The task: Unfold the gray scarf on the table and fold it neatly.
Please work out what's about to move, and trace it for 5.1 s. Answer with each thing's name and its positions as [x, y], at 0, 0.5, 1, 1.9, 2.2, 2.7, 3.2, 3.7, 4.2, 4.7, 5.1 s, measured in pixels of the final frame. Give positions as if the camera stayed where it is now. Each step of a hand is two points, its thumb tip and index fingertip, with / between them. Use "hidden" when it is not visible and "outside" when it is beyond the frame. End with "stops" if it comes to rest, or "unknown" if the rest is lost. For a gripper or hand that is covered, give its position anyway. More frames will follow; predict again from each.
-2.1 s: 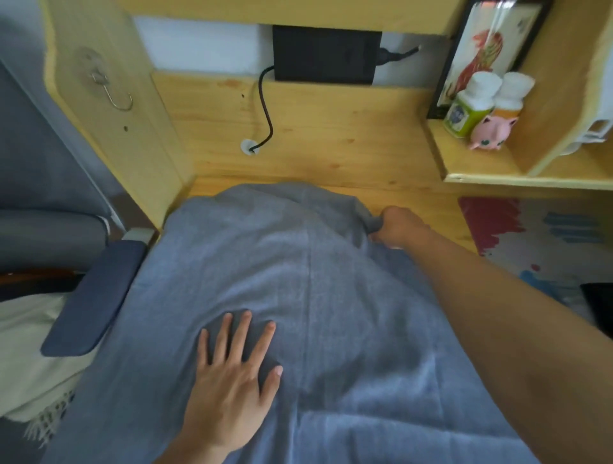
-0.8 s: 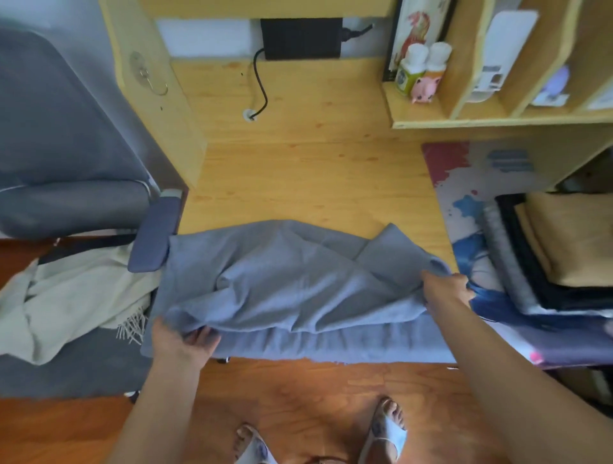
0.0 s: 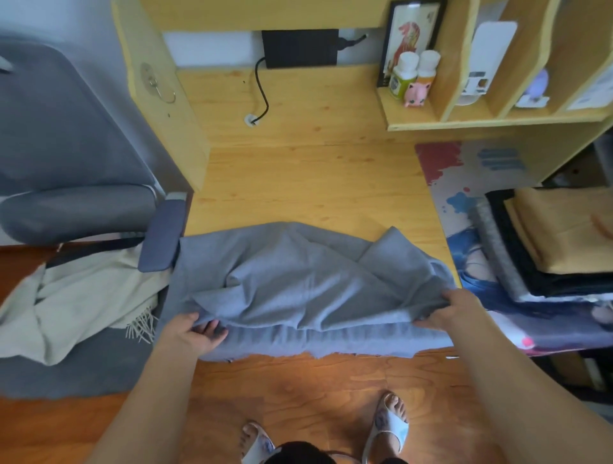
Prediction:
gray fringed scarf: [306, 290] [303, 296] [309, 254] [306, 1] [305, 116] [303, 146] [301, 178] [311, 216] [318, 263] [314, 281] [309, 272]
left hand: [201, 313]/[210, 307] [158, 300]/[180, 301] [112, 158]/[132, 144] outside outside unknown
right hand: [436, 290]/[431, 294] [428, 294]/[422, 292] [484, 137]/[474, 128] outside outside unknown

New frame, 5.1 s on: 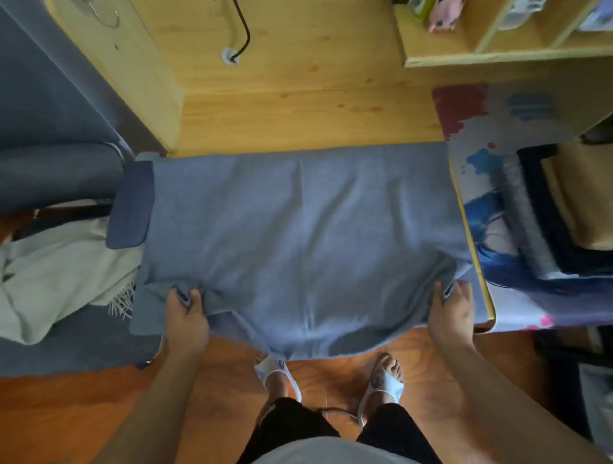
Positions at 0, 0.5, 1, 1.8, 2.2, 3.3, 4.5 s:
gray fringed scarf: [305, 247] [307, 215] [313, 248] [311, 230] [311, 236] [314, 243] [300, 232]
left hand: [197, 290]/[196, 290] [197, 222]/[199, 220] [179, 286]/[176, 284] [149, 250]/[154, 240] [155, 283]/[153, 278] [151, 328]/[141, 326] [264, 168]/[250, 148]
right hand: [437, 285]/[436, 292] [431, 218]/[439, 226] [451, 284]/[455, 296] [488, 227]/[484, 229] [474, 274]/[470, 267] [481, 307]/[486, 311] [325, 202]/[327, 180]

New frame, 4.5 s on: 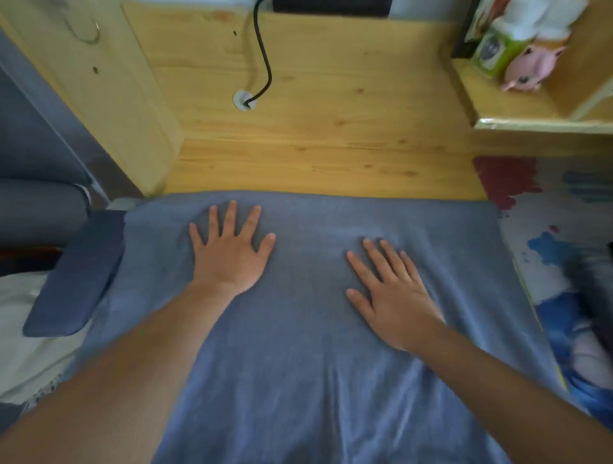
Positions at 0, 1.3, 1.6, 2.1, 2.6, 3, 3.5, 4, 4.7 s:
gray fringed scarf: [311, 325] [339, 309] [339, 315] [332, 319] [333, 316] [331, 314] [333, 341] [332, 343] [327, 302]
left hand: [272, 234]/[256, 207] [204, 327]/[219, 327] [104, 238]/[114, 236] [105, 398]/[116, 381] [52, 425]/[70, 398] [257, 362]/[251, 315] [312, 391]/[303, 341] [242, 336]/[231, 291] [314, 256]/[309, 225]
right hand: [351, 289]/[352, 256] [546, 337]/[534, 344] outside/[601, 289] outside outside [430, 364]/[441, 327] [358, 354]/[364, 307] [355, 325]/[362, 297] [391, 212]/[400, 190]

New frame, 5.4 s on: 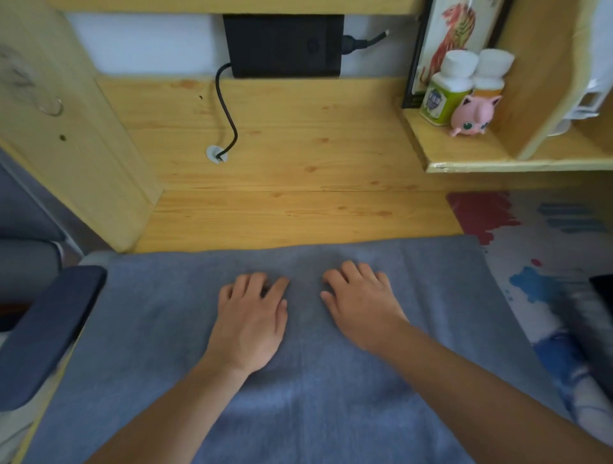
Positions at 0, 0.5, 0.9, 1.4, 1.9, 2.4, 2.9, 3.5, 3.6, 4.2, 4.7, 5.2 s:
gray fringed scarf: [302, 354] [302, 354] [302, 354] [302, 354] [302, 354] [305, 331] outside outside outside outside outside outside
left hand: [283, 302]/[281, 285] [309, 287]/[304, 248] [310, 291]/[302, 259] [317, 288]/[303, 251] [202, 270]/[196, 246] [179, 254]/[161, 249] [269, 400]/[244, 422] outside outside outside outside outside
right hand: [323, 290]/[329, 283] [318, 272]/[321, 242] [371, 250]/[380, 225] [423, 250]/[435, 232] [308, 294]/[311, 264] [370, 249]/[386, 212] [394, 371]/[392, 336] [279, 440]/[277, 428] outside/[250, 461] outside outside [336, 324]/[311, 330]

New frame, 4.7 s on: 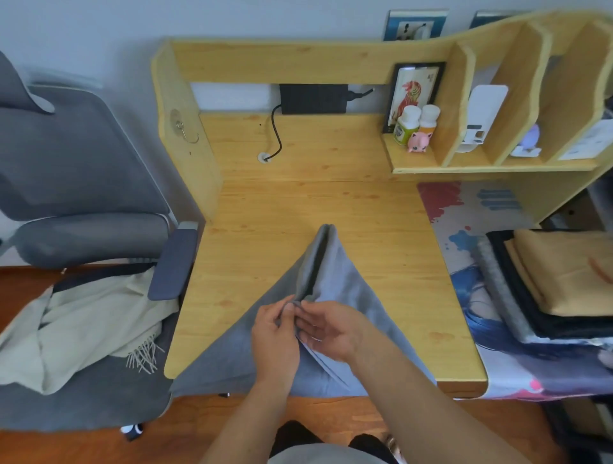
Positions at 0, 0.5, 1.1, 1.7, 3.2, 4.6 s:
gray fringed scarf: [311, 325] [317, 339] [296, 330] outside [459, 163] [322, 165]
left hand: [289, 304]/[296, 296] [287, 324]/[309, 290] [244, 311]/[276, 293] unknown
right hand: [298, 310]/[293, 309] [341, 253]/[328, 259] [342, 274]/[315, 262] unknown

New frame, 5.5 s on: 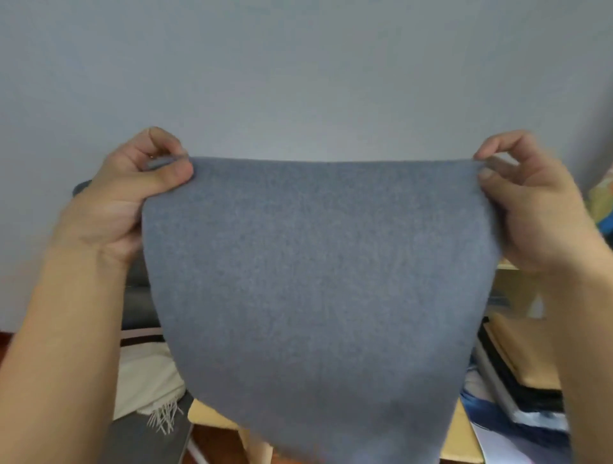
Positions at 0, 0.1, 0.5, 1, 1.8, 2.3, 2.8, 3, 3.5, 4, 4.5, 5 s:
gray fringed scarf: [324, 306] [326, 310] [322, 352] [324, 336] [328, 336] [327, 357] [325, 363] [327, 363] [325, 350] [322, 367] [326, 374] [331, 374]
left hand: [199, 172]/[183, 152] [217, 167]/[222, 145] [278, 267]/[272, 269] [282, 259]/[282, 259] [293, 257]/[297, 257] [280, 337]/[277, 328] [265, 362]/[264, 352] [293, 356]/[306, 327] [280, 327]/[298, 309] [300, 378]/[303, 361] [325, 362]/[326, 343] [336, 373]/[323, 350]
right hand: [474, 170]/[484, 157] [454, 169]/[455, 157] [393, 269]/[382, 264] [382, 266]/[381, 257] [389, 267]/[385, 259] [377, 353]/[378, 350] [370, 366]/[373, 368] [372, 359]/[375, 364] [380, 342]/[378, 344] [371, 373]/[383, 381] [374, 330]/[379, 323] [332, 344]/[341, 333]

